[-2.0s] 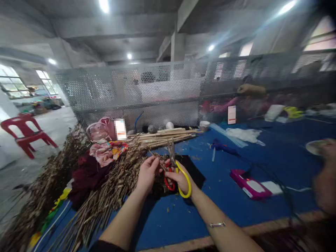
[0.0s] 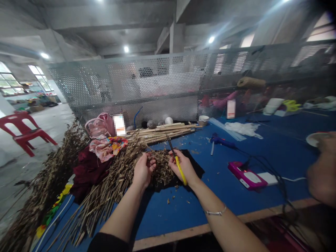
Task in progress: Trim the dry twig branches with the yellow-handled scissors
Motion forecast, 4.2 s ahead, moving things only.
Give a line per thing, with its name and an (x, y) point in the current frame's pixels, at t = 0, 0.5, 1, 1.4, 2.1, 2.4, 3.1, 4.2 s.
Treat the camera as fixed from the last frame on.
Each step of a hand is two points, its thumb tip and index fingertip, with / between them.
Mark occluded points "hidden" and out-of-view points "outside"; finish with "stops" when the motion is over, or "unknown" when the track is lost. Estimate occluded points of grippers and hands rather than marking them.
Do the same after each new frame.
scissors with yellow and red handles: (175, 158) (174, 160) (173, 161) (173, 161) (173, 159) (171, 161) (188, 153) (180, 158)
thin dry twig: (153, 152) (157, 156) (153, 162) (150, 163) (153, 158) (146, 155) (176, 146) (149, 154)
left hand: (147, 152)/(150, 155) (160, 159)/(158, 158) (139, 150)/(144, 148) (143, 152)/(142, 152) (144, 152)/(146, 153) (147, 155)/(149, 163) (157, 163)/(160, 156) (155, 155)/(158, 159)
right hand: (171, 163)/(169, 154) (169, 163)/(168, 155) (168, 168)/(166, 160) (167, 168)/(165, 161) (167, 166)/(166, 159) (166, 169)/(164, 161) (179, 153)/(183, 147) (181, 150)/(168, 149)

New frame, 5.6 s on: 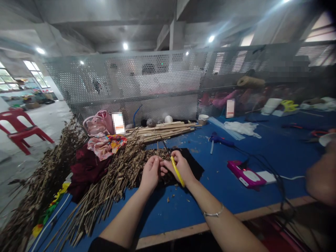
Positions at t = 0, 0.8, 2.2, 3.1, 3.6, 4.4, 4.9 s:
scissors with yellow and red handles: (174, 164) (189, 150) (169, 162) stops
thin dry twig: (159, 155) (154, 156) (162, 168) stops
left hand: (160, 157)/(161, 160) (158, 158)/(156, 155) (164, 161)/(162, 163) (160, 160)/(160, 160) (161, 160)/(160, 160) (160, 159)/(161, 161) (161, 159)/(164, 162)
right hand: (166, 163)/(171, 159) (181, 149)/(185, 154) (162, 171)/(167, 158) (161, 170)/(166, 159) stops

